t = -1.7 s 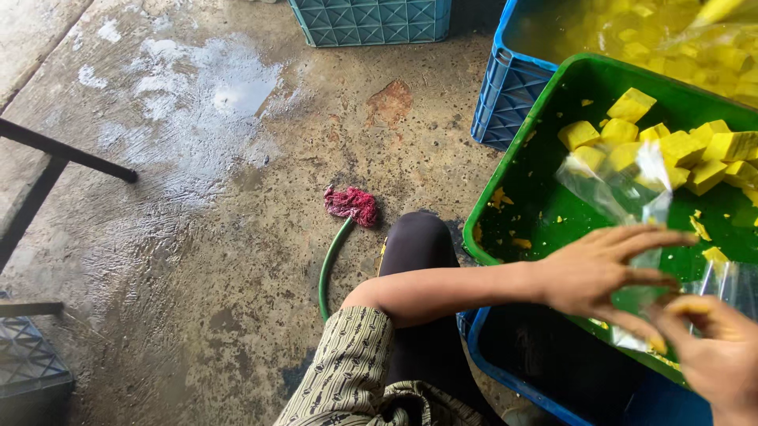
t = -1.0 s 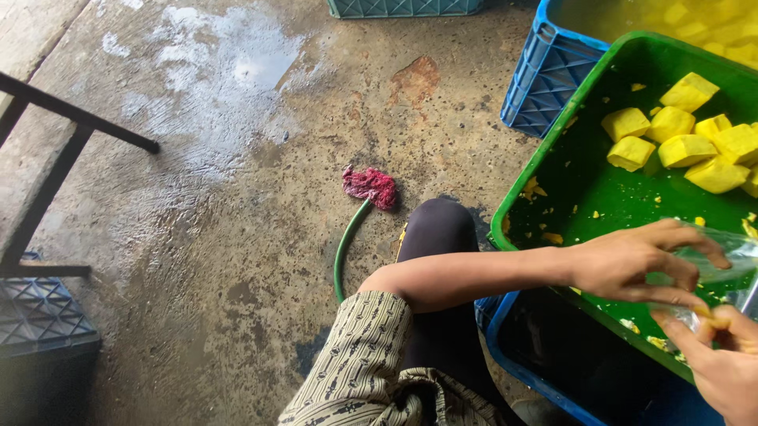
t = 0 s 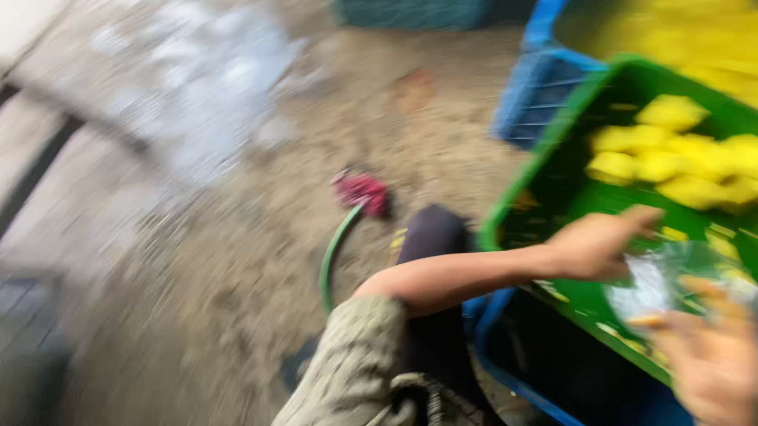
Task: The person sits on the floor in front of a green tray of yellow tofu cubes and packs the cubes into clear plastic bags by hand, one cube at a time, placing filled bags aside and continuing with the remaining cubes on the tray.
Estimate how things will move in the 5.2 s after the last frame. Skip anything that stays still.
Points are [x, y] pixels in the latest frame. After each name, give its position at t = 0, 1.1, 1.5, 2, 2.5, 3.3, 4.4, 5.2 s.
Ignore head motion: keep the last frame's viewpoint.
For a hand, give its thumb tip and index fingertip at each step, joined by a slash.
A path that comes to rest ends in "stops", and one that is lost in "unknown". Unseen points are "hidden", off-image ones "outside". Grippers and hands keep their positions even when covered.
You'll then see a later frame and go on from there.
clear plastic bag: [669, 282] [643, 312] [624, 315] [607, 312] [625, 325] [624, 326] [607, 330] [608, 319]
yellow tofu cube: hidden outside outside outside outside outside outside [705, 295]
left hand: [627, 273]/[662, 209] [603, 286]/[631, 264] [580, 287]/[590, 264] [588, 316]/[587, 284] [603, 316]/[602, 275] [601, 325]/[599, 283] [583, 322]/[589, 296] [581, 305]/[590, 277]
right hand: [631, 342]/[670, 290] [668, 339]/[688, 310] [674, 354]/[703, 328] [627, 343]/[608, 319] outside outside outside outside

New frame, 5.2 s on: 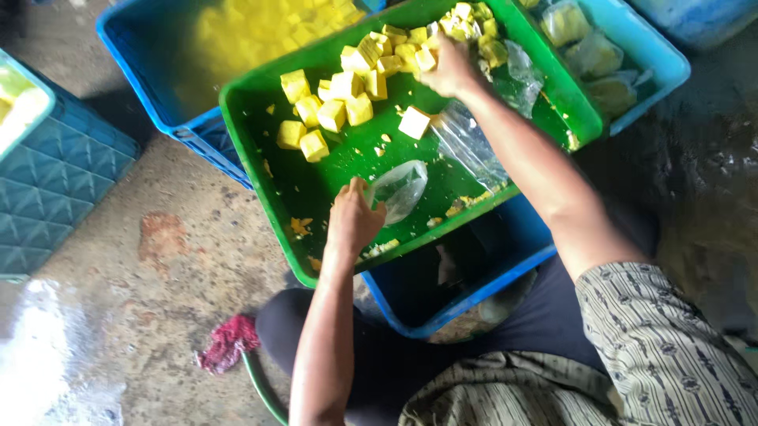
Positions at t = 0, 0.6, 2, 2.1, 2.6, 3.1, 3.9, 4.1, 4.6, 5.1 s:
clear plastic bag: [398, 191] [399, 193] [396, 207] [389, 189] [384, 204] [383, 214] [394, 191] [390, 188] [381, 194] [398, 212]
yellow tofu cube: [375, 84] [375, 84] [375, 84] [361, 103] [374, 136] [381, 211] hidden hidden hidden hidden
yellow tofu cube: hidden hidden hidden hidden [376, 88] [376, 88] [369, 91] [390, 94] [385, 176] hidden
left hand: [381, 203]/[364, 184] [386, 210]/[366, 188] [381, 191]/[365, 195] [386, 197]/[356, 185] [377, 195]/[357, 177] [367, 200]/[364, 191] [374, 207]/[378, 185] [387, 209]/[374, 183] [367, 177]/[349, 165] [400, 218]/[395, 198]
right hand: [414, 70]/[427, 33] [405, 136]/[411, 103] [393, 180]/[383, 177] [375, 129]/[366, 111] [373, 146]/[371, 134] [393, 206]/[393, 195] [379, 88]/[359, 74] [389, 107]/[388, 91] [385, 190]/[388, 174] [403, 186]/[401, 193]

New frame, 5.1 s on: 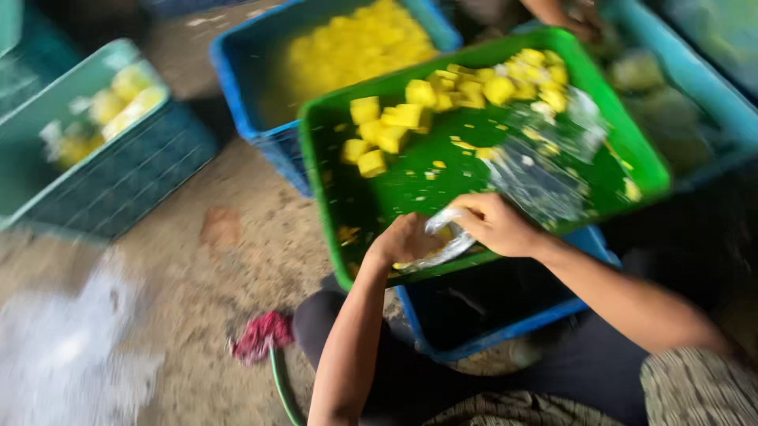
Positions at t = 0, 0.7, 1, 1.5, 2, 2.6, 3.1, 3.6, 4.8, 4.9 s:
clear plastic bag: [445, 239] [444, 253] [444, 251] [439, 246] [447, 250] [428, 269] [448, 257] [445, 255] stops
pair of yellow tofu cubes: hidden [480, 90] [464, 87] [465, 96] [464, 134] [455, 152] [449, 239] [450, 246] hidden hidden
pair of yellow tofu cubes: hidden hidden hidden hidden hidden [449, 103] [449, 103] [449, 103] [419, 103] [419, 103]
left hand: [446, 245]/[443, 225] [433, 258]/[439, 229] [427, 255]/[438, 225] [433, 249]/[439, 229] [435, 256]/[428, 248] [408, 274]/[405, 235] [424, 229]/[422, 239] [444, 260]/[432, 234] [437, 265]/[425, 232] [438, 267]/[426, 234]
right hand: [454, 215]/[451, 221] [486, 93]/[492, 55] [462, 110]/[454, 71] [462, 112]/[452, 93] [452, 151]/[469, 106] [450, 170]/[459, 154] [443, 243]/[438, 234] [452, 247]/[446, 237] [415, 128]/[405, 94] [432, 128]/[414, 101]

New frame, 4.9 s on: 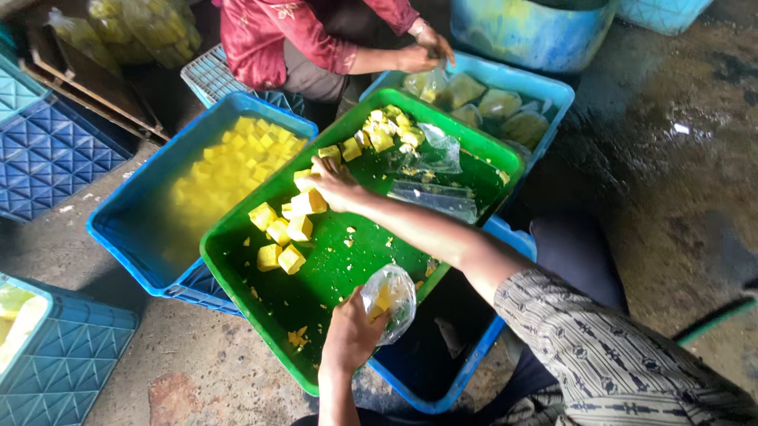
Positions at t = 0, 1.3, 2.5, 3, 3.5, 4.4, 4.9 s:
clear plastic bag: [388, 303] [389, 306] [373, 295] [378, 304] [399, 301] [404, 299] [406, 300]
pair of yellow tofu cubes: [306, 180] [362, 213] [381, 294] hidden hidden hidden hidden
pair of yellow tofu cubes: hidden [334, 163] [334, 163] [334, 163] [334, 163] [331, 158] [340, 179]
left hand: [389, 312]/[366, 288] [385, 309]/[370, 284] [360, 290]/[359, 279] [373, 312]/[371, 299] [401, 295]/[387, 271] [393, 310]/[385, 281] [393, 316]/[381, 298]
right hand: [328, 194]/[302, 179] [370, 230]/[358, 215] [386, 312]/[379, 284] [387, 278]/[383, 264] [406, 294]/[397, 283] [332, 182]/[320, 148] [319, 154]/[316, 146]

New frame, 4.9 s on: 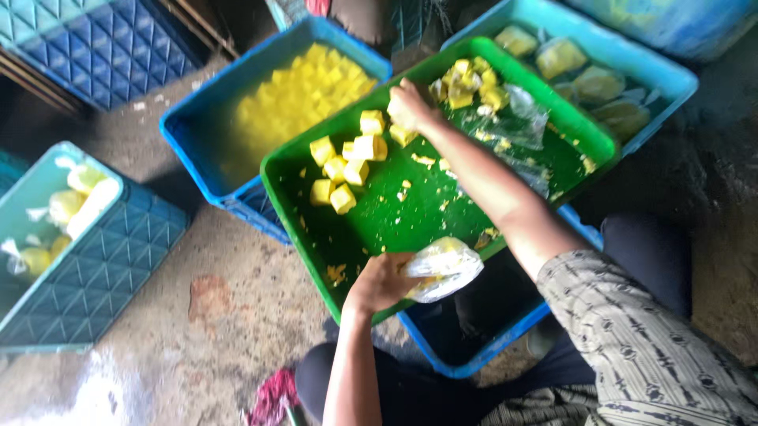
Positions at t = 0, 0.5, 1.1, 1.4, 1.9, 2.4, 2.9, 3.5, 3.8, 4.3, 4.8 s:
clear plastic bag: [442, 269] [447, 262] [428, 266] [433, 257] [443, 251] [439, 248] hidden hidden hidden hidden hidden
clear plastic bag: hidden hidden hidden hidden hidden hidden hidden [468, 182] [444, 206] [451, 241] [457, 247]
pair of yellow tofu cubes: [402, 130] [397, 127] [471, 263] [423, 264] [442, 254] hidden hidden hidden hidden hidden hidden
left hand: [426, 280]/[417, 260] [436, 278]/[420, 251] [404, 253]/[407, 246] [406, 258]/[400, 248] [430, 264]/[420, 243] [434, 254]/[424, 236] [351, 227]/[345, 213] [419, 255]/[406, 225] [433, 232]/[422, 200] [419, 215]/[413, 205] [434, 229]/[431, 220]
right hand: [388, 98]/[386, 88] [392, 139]/[395, 121] [481, 258]/[456, 242] [419, 269]/[416, 249] [453, 264]/[446, 235] [444, 220]/[436, 215] unknown

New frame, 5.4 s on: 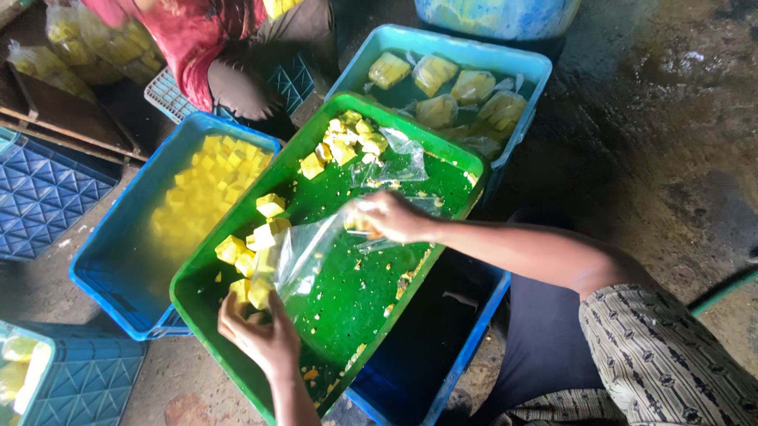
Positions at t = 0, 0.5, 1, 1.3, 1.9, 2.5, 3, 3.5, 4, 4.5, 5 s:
clear plastic bag: [302, 251] [309, 289] [313, 297] [342, 264] [325, 280] [332, 295] [333, 295] [342, 263] [329, 297] [346, 275] [354, 271]
pair of yellow tofu cubes: [272, 219] [272, 219] [272, 219] [272, 219] [272, 219] [272, 219] [272, 219] [272, 219] [272, 219] [260, 211] [276, 201]
left hand: [270, 296]/[240, 293] [328, 290]/[323, 279] [357, 297]/[343, 297] [311, 299]/[308, 295] [292, 304]/[280, 306] [315, 304]/[291, 286] [318, 300]/[294, 276] [312, 289]/[289, 279] [316, 298]/[294, 292] [327, 294]/[313, 282] [333, 287]/[323, 282]
right hand: [356, 223]/[346, 226] [356, 288]/[344, 274] [360, 290]/[359, 285] [355, 309]/[380, 288] [357, 278]/[360, 278] [361, 323]/[334, 302] [361, 316]/[329, 283] [358, 236]/[344, 223] [322, 293]/[299, 293] [261, 229]/[250, 224] [289, 223]/[273, 203]

